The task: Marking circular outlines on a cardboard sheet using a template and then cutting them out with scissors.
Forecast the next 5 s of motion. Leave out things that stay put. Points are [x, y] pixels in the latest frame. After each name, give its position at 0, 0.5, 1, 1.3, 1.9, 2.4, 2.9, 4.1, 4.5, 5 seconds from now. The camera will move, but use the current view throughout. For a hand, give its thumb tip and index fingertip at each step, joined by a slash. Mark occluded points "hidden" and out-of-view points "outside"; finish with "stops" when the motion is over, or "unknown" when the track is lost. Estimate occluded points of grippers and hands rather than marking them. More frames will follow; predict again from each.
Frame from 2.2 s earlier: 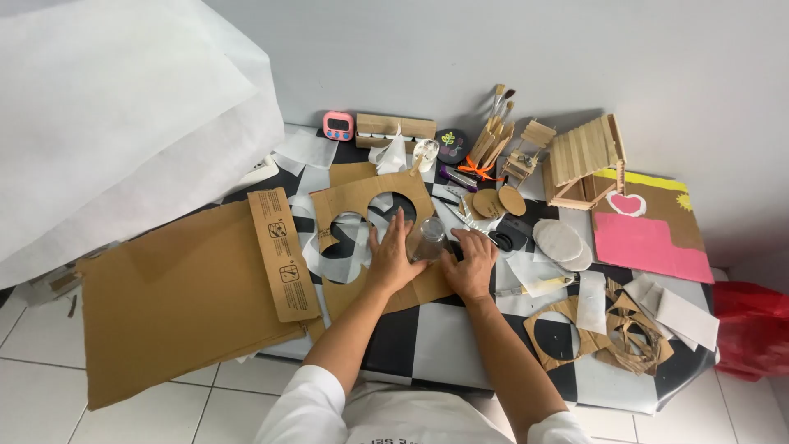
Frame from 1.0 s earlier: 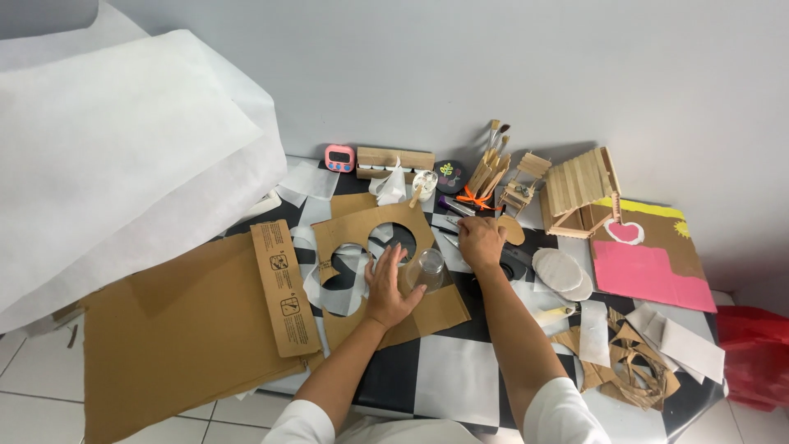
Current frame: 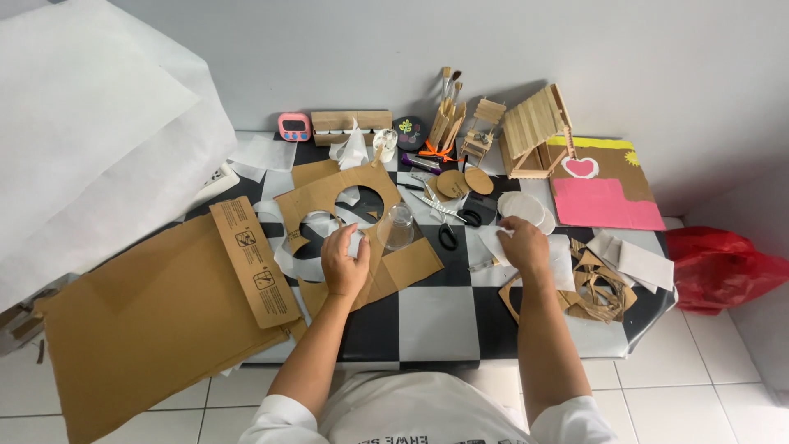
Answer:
cardboard sheet with circular holes: [351, 234] [354, 250] [362, 227] [339, 229] [299, 226] [340, 232] [338, 233] stops
clear plastic cup: [398, 226] [398, 226] [417, 231] [392, 229] [348, 203] [390, 221] [380, 225] stops
black pen: hidden hidden hidden hidden hidden [470, 175] [470, 175] [460, 188] [431, 192] [397, 205]
black-handled scissors: [446, 218] [446, 218] [446, 218] [446, 218] [433, 229] [422, 229] stops
left hand: [365, 238]/[356, 225] [396, 309]/[384, 252] [389, 297]/[406, 253] [380, 290]/[382, 243] [355, 260]/[343, 230] [387, 279]/[382, 247] [377, 286]/[377, 249] [379, 289]/[379, 249] [378, 287]/[377, 247] [373, 284]/[369, 246]
right hand: [500, 234]/[500, 225] [431, 254]/[437, 234] [405, 247]/[420, 210] [388, 256]/[408, 200] [435, 244]/[439, 228] [435, 230]/[431, 218] [479, 210]/[476, 206] [471, 204]/[480, 205] [442, 208]/[439, 199] [420, 218]/[412, 210]

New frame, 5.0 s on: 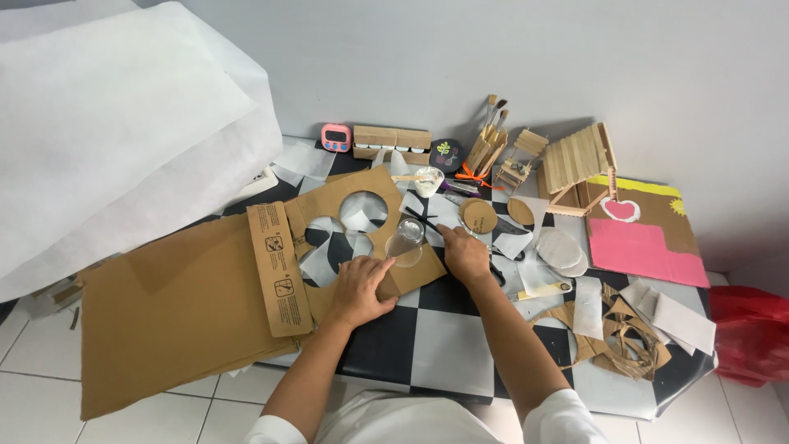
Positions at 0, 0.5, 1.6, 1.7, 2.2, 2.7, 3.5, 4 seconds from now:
clear plastic cup: [406, 242] [406, 242] [406, 242] [406, 242] [406, 242] [405, 236] [388, 238] [391, 240]
black pen: [425, 222] [450, 220] [470, 231] [459, 229] [467, 228] [452, 229] [413, 227] [413, 225]
left hand: [393, 298]/[394, 260] [393, 296]/[392, 257] [390, 299]/[392, 259] [392, 301]/[395, 260] [392, 268]/[383, 233] [411, 254]/[379, 208] [391, 261]/[364, 215] [390, 257]/[363, 215]
right hand: [447, 237]/[440, 229] [458, 243]/[456, 232] [479, 246]/[476, 239] [475, 248]/[469, 239] [465, 252]/[464, 247] [458, 247]/[460, 243] [406, 255]/[416, 236] [409, 254]/[415, 238]

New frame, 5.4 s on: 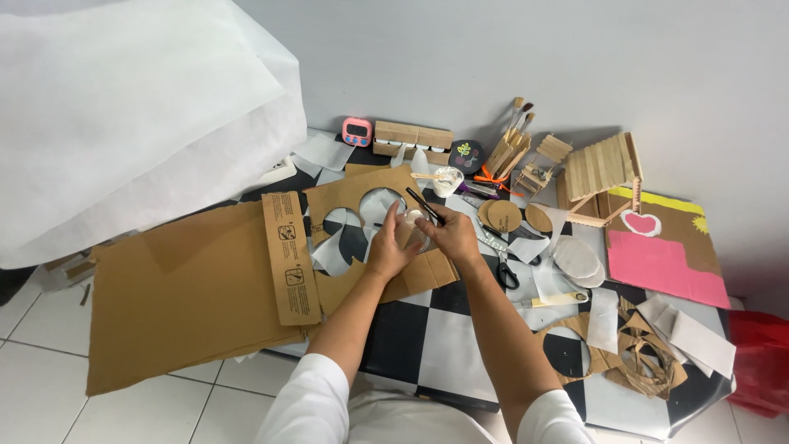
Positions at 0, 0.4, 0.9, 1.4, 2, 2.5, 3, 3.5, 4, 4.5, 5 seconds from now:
black pen: [425, 206] [425, 207] [470, 196] [470, 215] [466, 226] [461, 220] [434, 189] stops
left hand: [423, 246]/[397, 202] [424, 247]/[387, 199] [420, 252]/[387, 201] [417, 250]/[384, 199] stops
right hand: [415, 222]/[421, 208] [411, 222]/[417, 206] [459, 205]/[450, 207] [444, 219]/[449, 212] [444, 226]/[447, 221] [439, 222]/[443, 208] [415, 206]/[417, 196] stops

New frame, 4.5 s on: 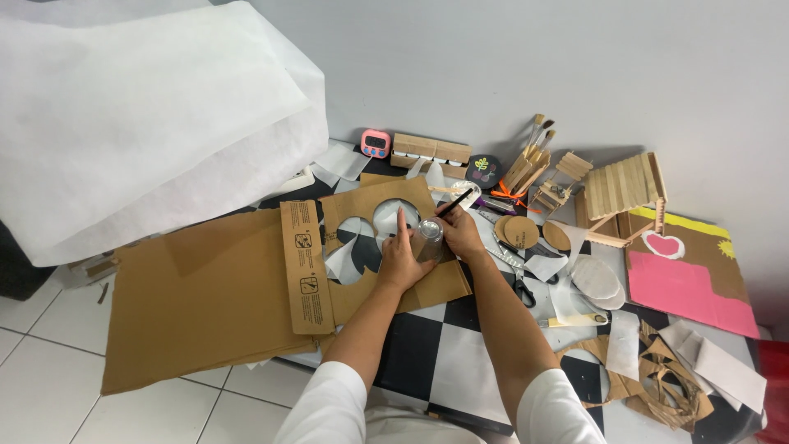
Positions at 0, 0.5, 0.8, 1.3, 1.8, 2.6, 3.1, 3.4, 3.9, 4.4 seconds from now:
black pen: [454, 203] [449, 203] [452, 204] [458, 211] [472, 226] [466, 257] [460, 263] [467, 260] [469, 262] [461, 261]
right hand: [433, 220]/[435, 211] [432, 221]/[432, 211] [434, 221]/[434, 211] [442, 224]/[443, 216] [453, 233]/[455, 226] [454, 257]/[453, 254] [448, 264]/[449, 260] [454, 263]/[455, 258] [456, 260]/[456, 257] [448, 262]/[451, 258]

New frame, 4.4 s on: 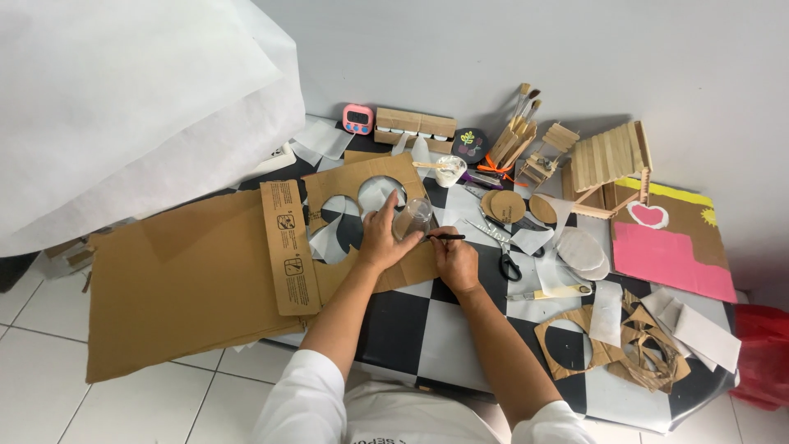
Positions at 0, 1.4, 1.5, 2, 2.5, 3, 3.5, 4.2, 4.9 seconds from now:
black pen: [445, 237] [443, 247] [445, 248] [436, 250] [458, 237] [423, 249] [410, 245] [407, 247] [382, 259]
left hand: [421, 235]/[395, 189] [415, 216]/[419, 209] stops
right hand: [432, 238]/[435, 234] [431, 248]/[430, 245] [434, 249]/[432, 247] [424, 249]/[424, 246] [445, 240]/[445, 239] [410, 247]/[410, 242] [403, 243]/[404, 239] [397, 245]/[399, 239] [392, 252]/[390, 251]

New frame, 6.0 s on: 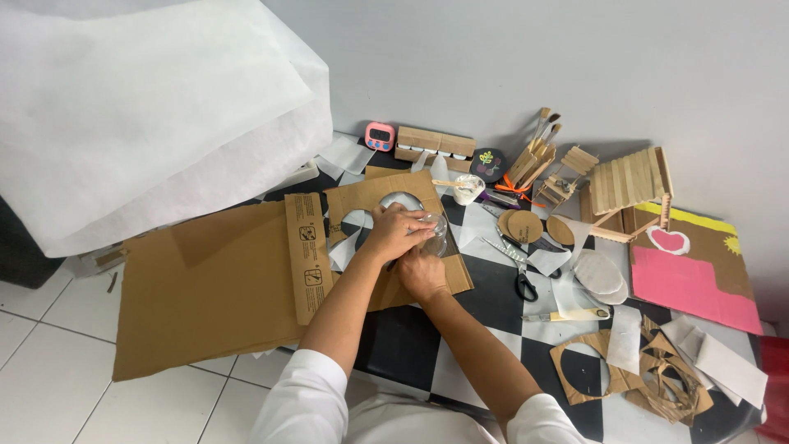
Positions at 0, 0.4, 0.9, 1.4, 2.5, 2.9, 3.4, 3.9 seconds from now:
black pen: [392, 265] [406, 278] [446, 275] [484, 235] [465, 205] [463, 204] [464, 202] [474, 212]
right hand: [409, 262]/[408, 261] [414, 269]/[408, 261] [438, 273]/[436, 266] [470, 239]/[466, 240] [445, 212]/[442, 210] [438, 213]/[436, 209] [443, 213]/[440, 210] [455, 219]/[453, 216]

